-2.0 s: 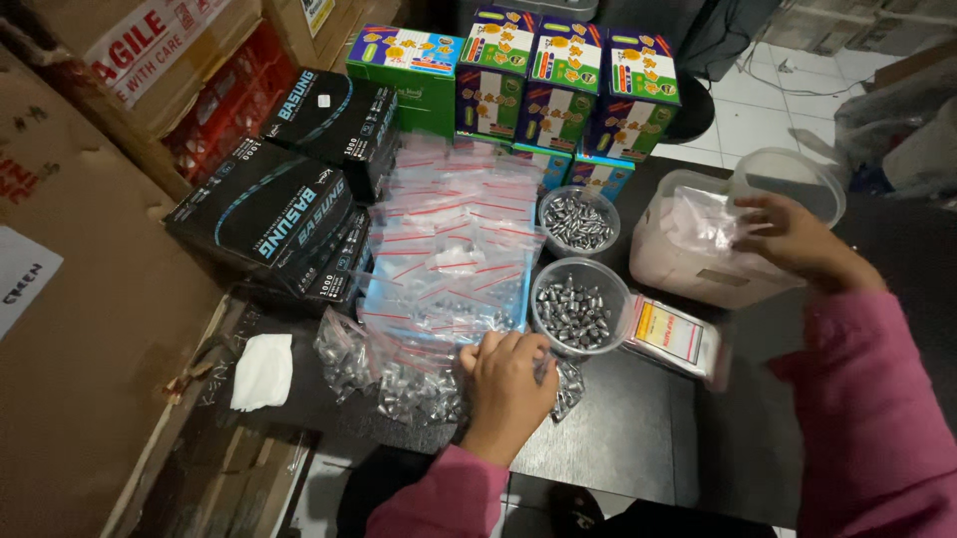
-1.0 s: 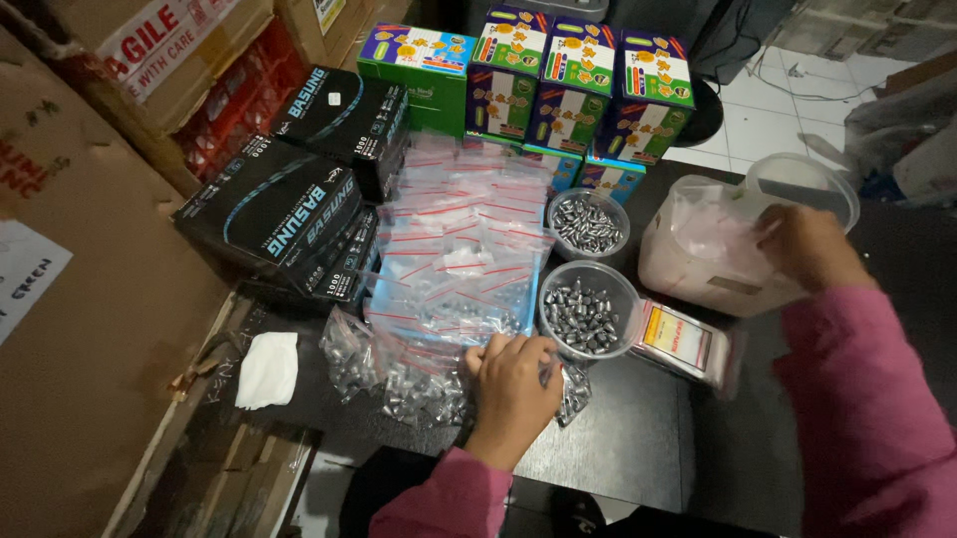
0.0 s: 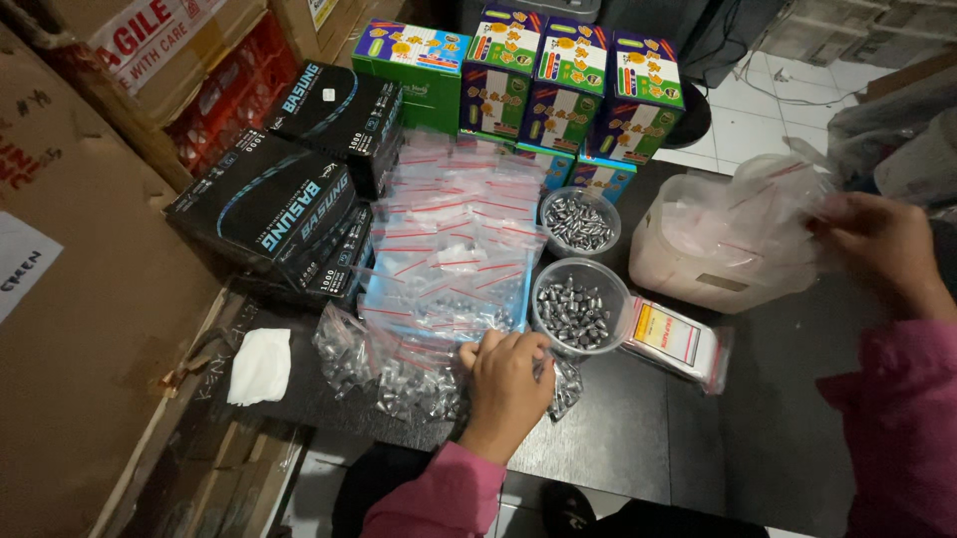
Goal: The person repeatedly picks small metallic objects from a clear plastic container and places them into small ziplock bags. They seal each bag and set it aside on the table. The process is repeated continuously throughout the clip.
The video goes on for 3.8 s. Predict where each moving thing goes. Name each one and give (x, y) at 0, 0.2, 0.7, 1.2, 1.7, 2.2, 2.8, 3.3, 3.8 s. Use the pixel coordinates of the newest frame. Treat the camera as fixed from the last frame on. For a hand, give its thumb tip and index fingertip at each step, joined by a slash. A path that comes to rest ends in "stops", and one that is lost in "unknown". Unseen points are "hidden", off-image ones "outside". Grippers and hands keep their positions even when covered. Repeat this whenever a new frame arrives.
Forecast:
bunch of empty clear ziplock bags: (775, 203) (788, 187) (792, 205) (756, 280) (612, 395) (625, 380) (632, 391) stops
small clear ziplock bag with red seal: hidden hidden hidden hidden hidden hidden (629, 308) (602, 297) (599, 309)
left hand: (544, 361)/(550, 350) (545, 362)/(551, 350) (544, 360)/(548, 356) (541, 359)/(548, 351) (546, 355)/(543, 342) (616, 440)/(621, 432) (645, 325)/(636, 317) (610, 321)/(608, 318) (606, 334)/(607, 330)
right hand: (807, 228)/(815, 218) (828, 208)/(840, 200) (823, 224)/(832, 218) (788, 296)/(779, 289) (636, 362)/(635, 350) (665, 348)/(659, 339) (653, 324)/(656, 317) (615, 331)/(622, 322) (605, 350)/(612, 348)

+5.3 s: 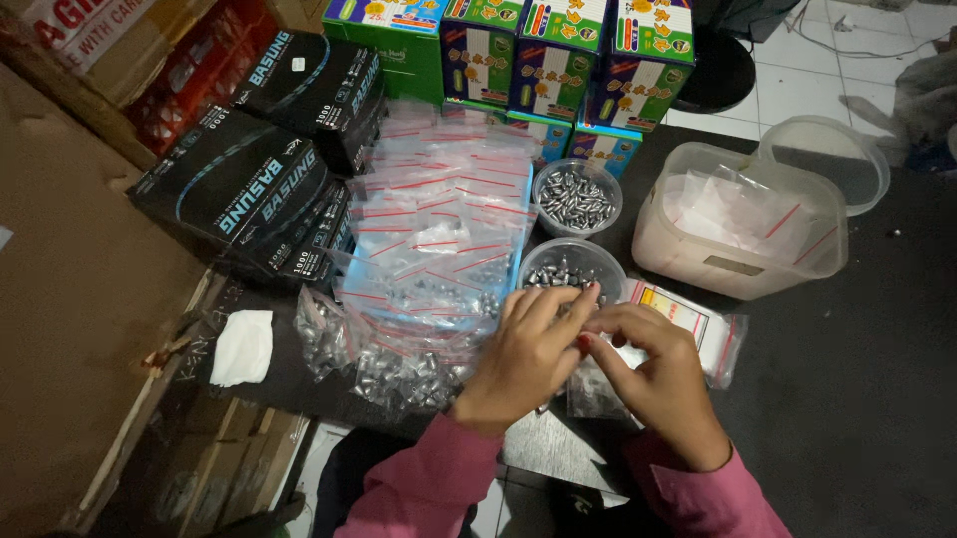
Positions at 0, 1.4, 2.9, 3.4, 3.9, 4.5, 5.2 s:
small clear ziplock bag with red seal: (583, 332) (488, 303) (576, 353) (577, 350) (577, 350) (607, 380) (601, 376)
left hand: (573, 343)/(598, 289) (455, 261)/(518, 253) (558, 316)/(599, 324) (554, 314)/(595, 317) (555, 312)/(596, 318) (590, 351)/(632, 361) (579, 338)/(619, 347)
right hand: (586, 336)/(580, 335) (519, 326)/(552, 339) (627, 282)/(621, 305) (606, 286)/(605, 277) (625, 299)/(607, 273) (623, 300)/(629, 305) (656, 293)/(646, 265)

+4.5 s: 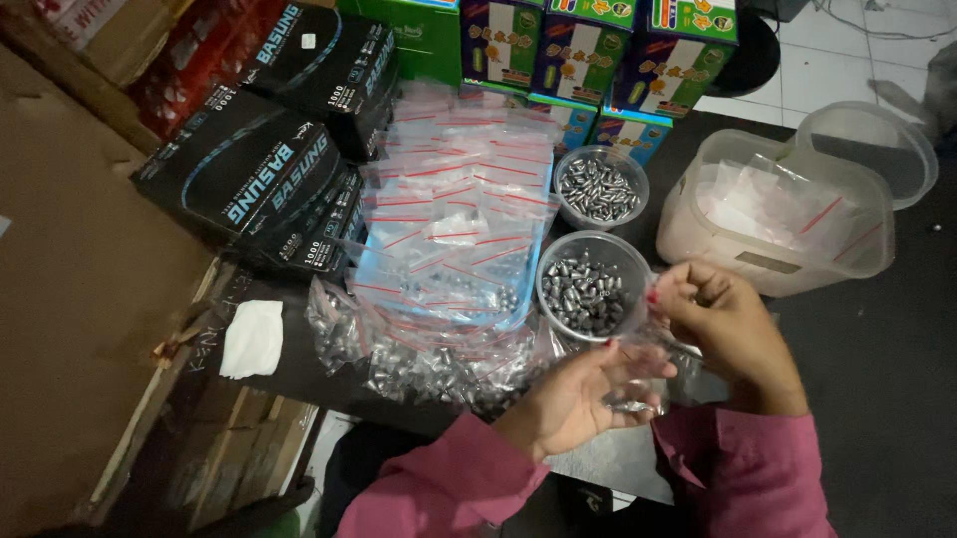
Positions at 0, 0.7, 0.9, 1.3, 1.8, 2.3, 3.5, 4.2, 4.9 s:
small clear ziplock bag with red seal: (634, 377) (627, 372) (622, 367) (622, 377) (619, 380) (539, 312) (586, 349) (609, 345) (612, 355)
left hand: (617, 347)/(661, 358) (605, 333)/(647, 342) (604, 333)/(644, 335) (609, 339)/(642, 351) (612, 342)/(641, 358) (506, 274)/(560, 268) (581, 321)/(618, 324) (603, 343)/(605, 337) (603, 346)/(600, 337)
right hand: (653, 294)/(660, 299) (688, 287)/(678, 257) (637, 306)/(621, 300) (649, 359)/(615, 324) (636, 357)/(600, 316) (566, 327)/(578, 312) (611, 328)/(615, 312) (615, 352)/(619, 323) (610, 346)/(611, 349)

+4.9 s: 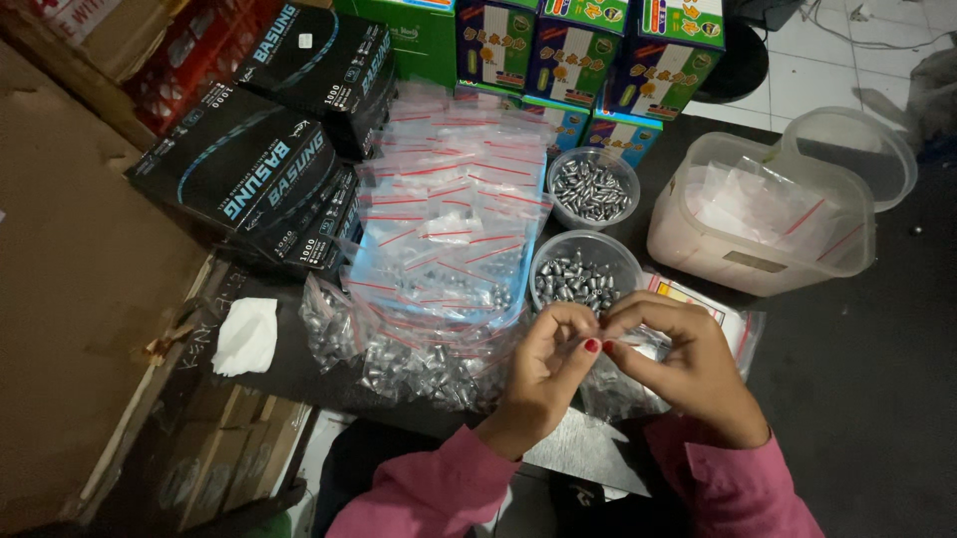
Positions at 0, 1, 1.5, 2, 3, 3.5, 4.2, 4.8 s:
bunch of empty clear ziplock bags: (622, 389) (622, 389) (622, 389) (622, 389) (599, 369) (602, 404) stops
small clear ziplock bag with red seal: (603, 353) (593, 363) (488, 385) (321, 332) (323, 320) stops
small clear ziplock bag with red seal: hidden hidden hidden hidden hidden (568, 386) (538, 371) (548, 366)
left hand: (593, 343)/(590, 335) (586, 348)/(588, 340) (479, 363)/(484, 353) (316, 322)/(319, 326) (587, 395)/(586, 389) (586, 344)/(597, 341) (565, 359)/(553, 350) (559, 371)/(551, 385)
right hand: (601, 344)/(601, 346) (600, 362)/(607, 360) (598, 363)/(592, 361) (615, 347)/(609, 344) (601, 401)/(598, 382) (594, 411)/(582, 400) (603, 353)/(606, 347) (580, 359)/(584, 347)

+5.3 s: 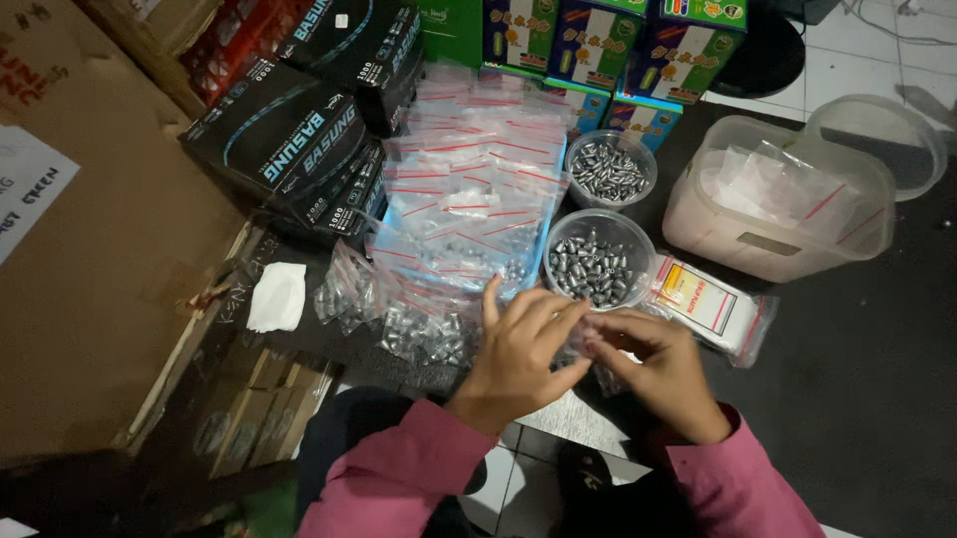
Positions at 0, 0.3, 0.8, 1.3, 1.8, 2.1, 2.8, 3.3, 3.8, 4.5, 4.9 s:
bunch of empty clear ziplock bags: (610, 368) (638, 349) stops
small clear ziplock bag with red seal: (576, 341) (532, 313) (533, 308) (530, 306) (532, 306) (531, 305) (591, 339) (582, 330) (597, 329) (595, 326) (567, 322)
left hand: (589, 354)/(587, 307) (563, 321)/(562, 277) (508, 265)/(571, 278) (500, 263)/(557, 269) (502, 265)/(557, 271) (503, 263)/(557, 271) (580, 308)/(610, 327) (577, 309)/(604, 309) (602, 332)/(611, 325) (594, 318)/(615, 322) (533, 275)/(597, 297)
right hand: (587, 344)/(584, 319) (622, 295)/(621, 285) (573, 302)/(593, 311) (573, 311)/(588, 312) (587, 316)/(596, 308) (569, 303)/(588, 297) (611, 313)/(604, 303) (634, 289)/(633, 274) (616, 307)/(621, 298) (604, 314)/(605, 313) (617, 283)/(615, 272)

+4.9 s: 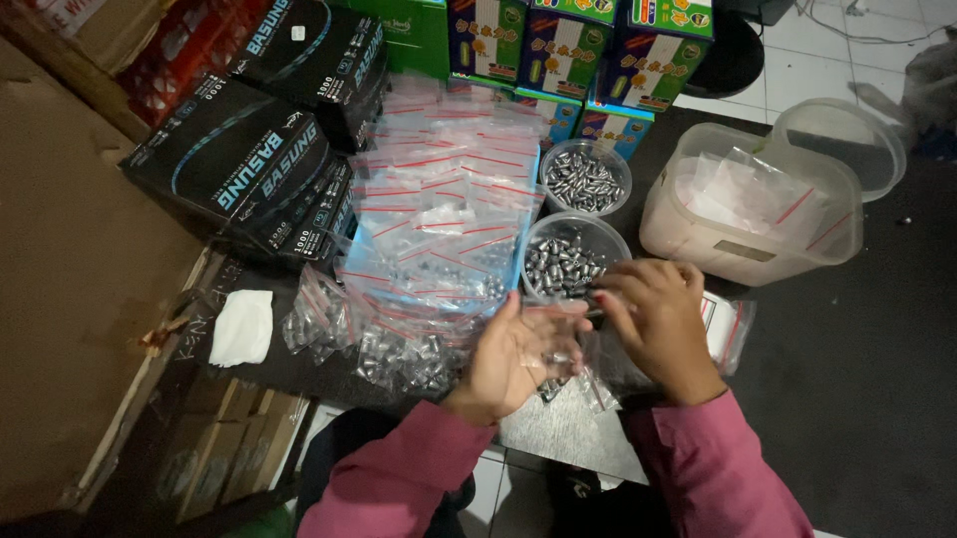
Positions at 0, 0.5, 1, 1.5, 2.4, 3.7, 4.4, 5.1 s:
small clear ziplock bag with red seal: (549, 338) (532, 325) (524, 316) (521, 317) (520, 317) (580, 352) stops
left hand: (512, 290)/(578, 310) (496, 284)/(557, 289) (488, 280)/(543, 281) (482, 280)/(541, 278) (483, 280)/(538, 279) (578, 345)/(595, 339) (587, 356)/(588, 347) (588, 354)/(596, 338)
right hand: (598, 296)/(595, 284) (555, 308)/(577, 317) (549, 301)/(572, 313) (560, 308)/(570, 317) (562, 319)/(555, 310) (616, 315)/(607, 297) (596, 337)/(591, 332) (595, 344)/(577, 336)

